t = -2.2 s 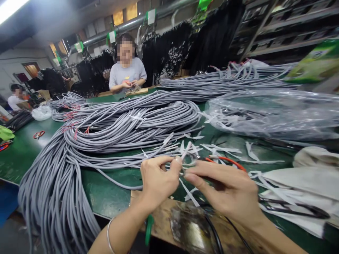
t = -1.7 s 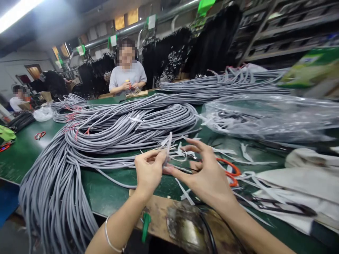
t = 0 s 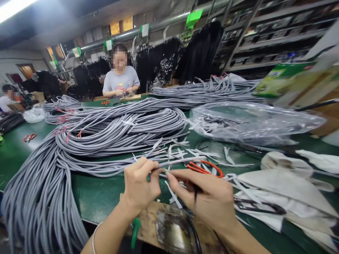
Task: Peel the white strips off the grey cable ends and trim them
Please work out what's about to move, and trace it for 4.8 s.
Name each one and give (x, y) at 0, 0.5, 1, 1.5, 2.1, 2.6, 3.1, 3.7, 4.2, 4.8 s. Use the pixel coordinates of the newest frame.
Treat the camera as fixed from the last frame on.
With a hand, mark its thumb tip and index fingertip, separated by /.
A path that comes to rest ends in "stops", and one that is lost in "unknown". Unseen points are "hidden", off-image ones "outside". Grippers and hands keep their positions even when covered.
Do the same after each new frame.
grey cable: (161, 166) (157, 161) (155, 163) (162, 173) (159, 181) (146, 185) (161, 168) (146, 178) (159, 173) (160, 172)
thin dark metal pick: (196, 195) (189, 208) (181, 222) (184, 213) (188, 201) (187, 218) (187, 189) hidden hidden hidden
left hand: (156, 166)/(161, 172) (154, 162)/(156, 169) (152, 162)/(164, 156) (163, 161)/(166, 166) (146, 156)/(157, 162) (135, 147)/(139, 156) (164, 172)/(158, 149) (157, 158)/(169, 171) (159, 162)/(158, 181) (147, 163)/(155, 176)
right hand: (169, 170)/(166, 176) (178, 161)/(175, 169) (158, 196)/(159, 212) (171, 165)/(162, 164) (167, 177)/(162, 185) (165, 186)/(163, 198) (167, 168)/(168, 181) (166, 161)/(172, 173) (185, 153)/(181, 167) (182, 152)/(182, 157)

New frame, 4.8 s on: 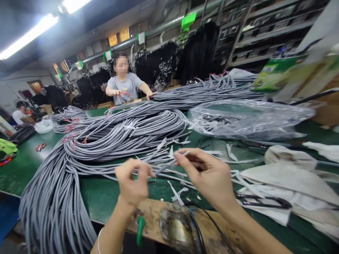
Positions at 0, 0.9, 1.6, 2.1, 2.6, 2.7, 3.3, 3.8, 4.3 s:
grey cable: (159, 170) (175, 167) (157, 160) (158, 164) (182, 184) (164, 168) (170, 169) (162, 161) (168, 166)
thin dark metal pick: hidden (210, 178) hidden hidden hidden hidden (195, 157) (204, 153) hidden
left hand: (146, 162)/(155, 174) (176, 163)/(186, 168) (159, 155)/(168, 150) (160, 157)/(170, 152) (179, 169)/(187, 162) (176, 164)/(184, 162) (178, 165)/(184, 169) (171, 160)/(178, 169) (171, 167)/(180, 165)
right hand: (177, 151)/(178, 155) (179, 157)/(195, 179) (175, 157)/(173, 171) (172, 162)/(172, 180) unknown

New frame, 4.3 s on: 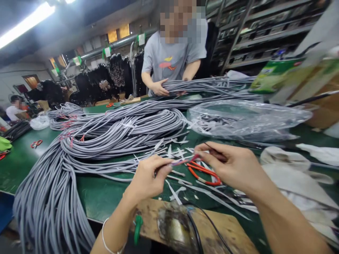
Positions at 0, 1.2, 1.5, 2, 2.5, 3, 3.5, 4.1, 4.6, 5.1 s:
grey cable: (168, 165) (170, 163) (160, 154) (157, 170) (162, 172) (159, 170) (160, 171) (161, 166) (150, 165) (152, 167)
orange-handled scissors: (200, 171) (200, 171) (202, 169) (201, 170) (194, 182) (185, 178) (191, 183) (189, 164) (180, 160) (176, 175)
left hand: (172, 167)/(180, 164) (167, 164)/(174, 162) (161, 160)/(163, 153) (154, 162)/(164, 172) (161, 173)/(172, 188) (159, 167)/(167, 179) (157, 174)/(165, 188) (168, 167)/(162, 150) (151, 153)/(154, 158) (150, 167)/(159, 175)

